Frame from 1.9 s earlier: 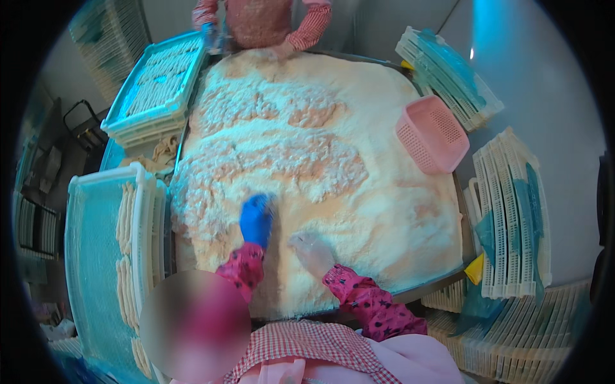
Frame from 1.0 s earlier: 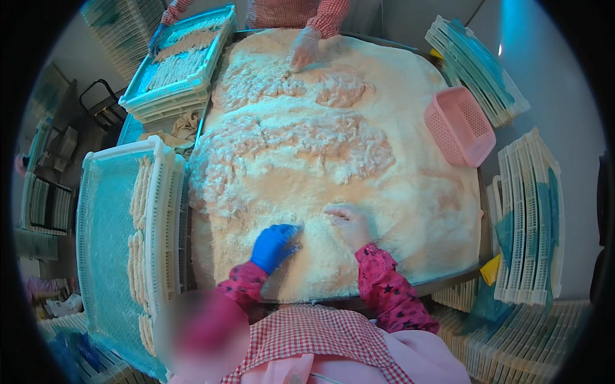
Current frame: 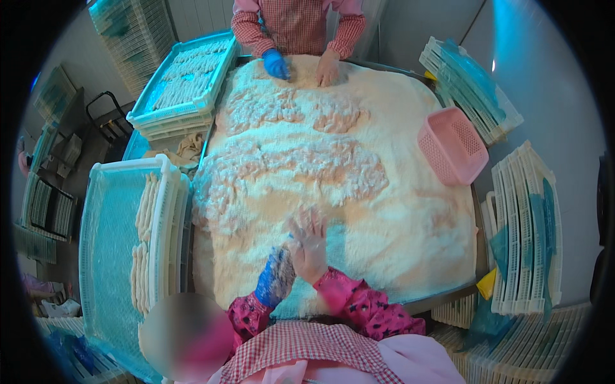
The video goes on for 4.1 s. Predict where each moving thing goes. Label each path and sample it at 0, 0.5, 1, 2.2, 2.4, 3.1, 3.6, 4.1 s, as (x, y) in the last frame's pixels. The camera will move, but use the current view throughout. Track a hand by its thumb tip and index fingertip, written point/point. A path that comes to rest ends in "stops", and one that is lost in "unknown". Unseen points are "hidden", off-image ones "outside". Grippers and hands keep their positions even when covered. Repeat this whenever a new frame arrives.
floured meat strip: hidden hidden hidden (328, 245) (322, 248) (297, 259) (278, 267) (129, 269)
left hand: (267, 252)/(279, 235) (272, 234)/(276, 226) (284, 249)/(300, 239) (214, 291)/(204, 269) (310, 252)/(301, 234) (309, 251)/(313, 235) (261, 249)/(277, 242) (117, 270)/(121, 264)
right hand: (280, 251)/(277, 223) (309, 256)/(317, 230) (296, 257)/(302, 227) (349, 254)/(346, 242) (338, 248)/(343, 229) (312, 248)/(320, 222) (368, 182)/(374, 172) (383, 189)/(386, 185)

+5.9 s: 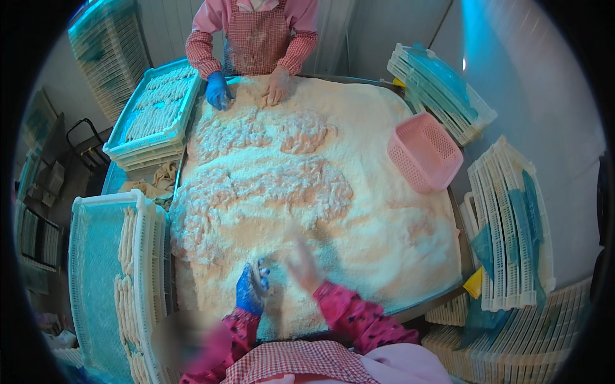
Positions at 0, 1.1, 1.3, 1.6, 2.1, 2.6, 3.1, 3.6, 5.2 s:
floured meat strip: (258, 278) (133, 360) hidden hidden hidden hidden hidden hidden hidden
floured meat strip: hidden hidden hidden (341, 195) (318, 231) (315, 238) (313, 245) (310, 252) (276, 284)
left hand: (243, 266)/(257, 257) (109, 328)/(112, 321) (116, 314)/(106, 299) (238, 307)/(226, 281) (251, 302)/(242, 279) (271, 283)/(271, 267) (253, 268)/(258, 258) (255, 288)/(254, 269) (267, 266)/(283, 263)
right hand: (282, 260)/(289, 231) (349, 191)/(353, 186) (350, 187)/(358, 185) (338, 196)/(345, 189) (326, 240)/(325, 226) (329, 278)/(330, 258) (322, 260)/(325, 246) (314, 263)/(313, 251) (272, 263)/(267, 236)

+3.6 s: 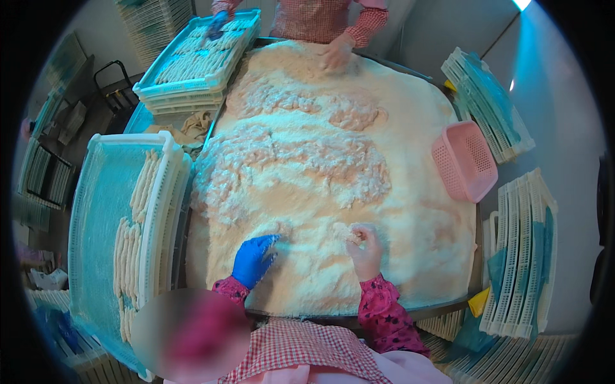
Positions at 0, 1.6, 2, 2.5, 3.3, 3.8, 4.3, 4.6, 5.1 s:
floured meat strip: (342, 231) (297, 258) (150, 162) (139, 177) stops
left hand: (274, 257)/(278, 238) (292, 237)/(308, 237) (130, 156)/(156, 146) (130, 165)/(133, 155) (269, 231)/(281, 222) (266, 245)/(277, 240) (271, 232)/(273, 224) (270, 234)/(283, 227) (290, 255)/(295, 223)
right hand: (342, 244)/(345, 231) (305, 235)/(304, 206) (393, 186)/(399, 183) (398, 180)/(401, 176) (332, 259)/(330, 245) (329, 259)/(327, 243) (333, 257)/(327, 245) (314, 244)/(311, 237) (297, 250)/(304, 225)

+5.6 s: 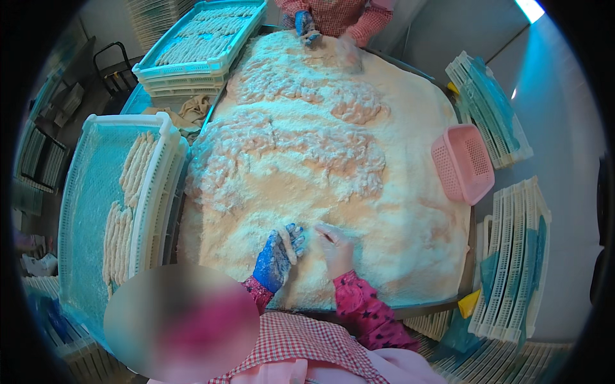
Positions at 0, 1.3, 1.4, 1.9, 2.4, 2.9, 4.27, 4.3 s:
floured meat strip: (287, 245) (252, 244) (249, 244) (109, 315) (106, 309) stops
left hand: (272, 231)/(291, 225) (260, 231)/(264, 221) (234, 228)/(248, 223) (90, 304)/(97, 297) (124, 295)/(124, 287) (265, 239)/(258, 221) (283, 245)/(289, 230) (276, 246)/(282, 231)
right hand: (316, 241)/(318, 224) (252, 237)/(250, 202) (247, 196)/(245, 171) (266, 145)/(263, 142) (269, 148)/(274, 144) (306, 249)/(316, 225) (347, 262)/(354, 245) (354, 259)/(362, 244)

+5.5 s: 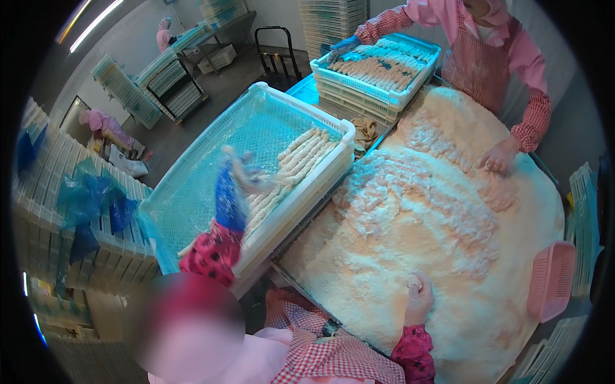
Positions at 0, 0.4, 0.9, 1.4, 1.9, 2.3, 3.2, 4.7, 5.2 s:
floured meat strip: (248, 180) (236, 184) (244, 180) (254, 174) stops
floured meat strip: hidden hidden hidden (353, 274) (349, 287) (359, 280) hidden (292, 139) (292, 139)
left hand: (231, 153)/(245, 152) (238, 167)/(245, 164) (218, 204)/(225, 188) (353, 277)/(360, 271) (348, 272)/(364, 272) (354, 265)/(369, 262) (381, 282)/(397, 263) (312, 167)/(310, 143) (392, 288)/(404, 278)
right hand: (402, 287)/(406, 277) (354, 267)/(351, 255) (407, 286)/(410, 280) (421, 286)/(424, 275) (361, 291)/(382, 266) (406, 303)/(408, 292) (382, 298)/(396, 268) (395, 276)/(402, 262) (415, 233)/(422, 219)

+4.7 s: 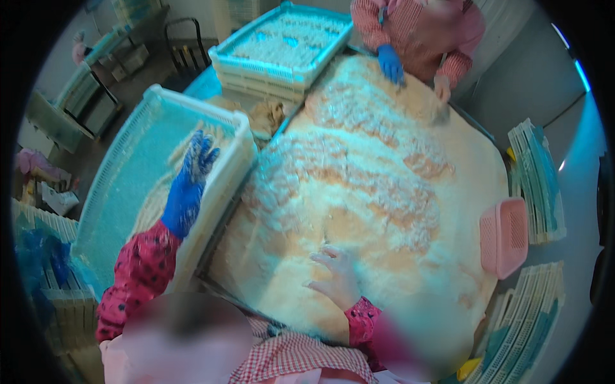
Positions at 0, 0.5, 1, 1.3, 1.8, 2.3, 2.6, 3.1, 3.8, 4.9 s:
floured meat strip: hidden hidden hidden (325, 271) (346, 278) (334, 275) (327, 273) (316, 269) hidden (278, 252)
left hand: (208, 171)/(204, 143) (328, 277)/(339, 265) (312, 266)/(315, 248) (312, 278)/(315, 262) (308, 258)/(316, 247) (301, 267)/(303, 246) (324, 294)/(332, 278) (311, 255)/(323, 252) (321, 273)/(332, 259) (264, 237)/(288, 232)
right hand: (327, 267)/(331, 251) (339, 217)/(345, 201) (362, 284)/(364, 276) (335, 281)/(341, 269) (362, 288)/(372, 272) (347, 292)/(349, 276) (335, 266)/(334, 249) (356, 276)/(360, 262) (339, 271)/(351, 248) (340, 194)/(348, 174)

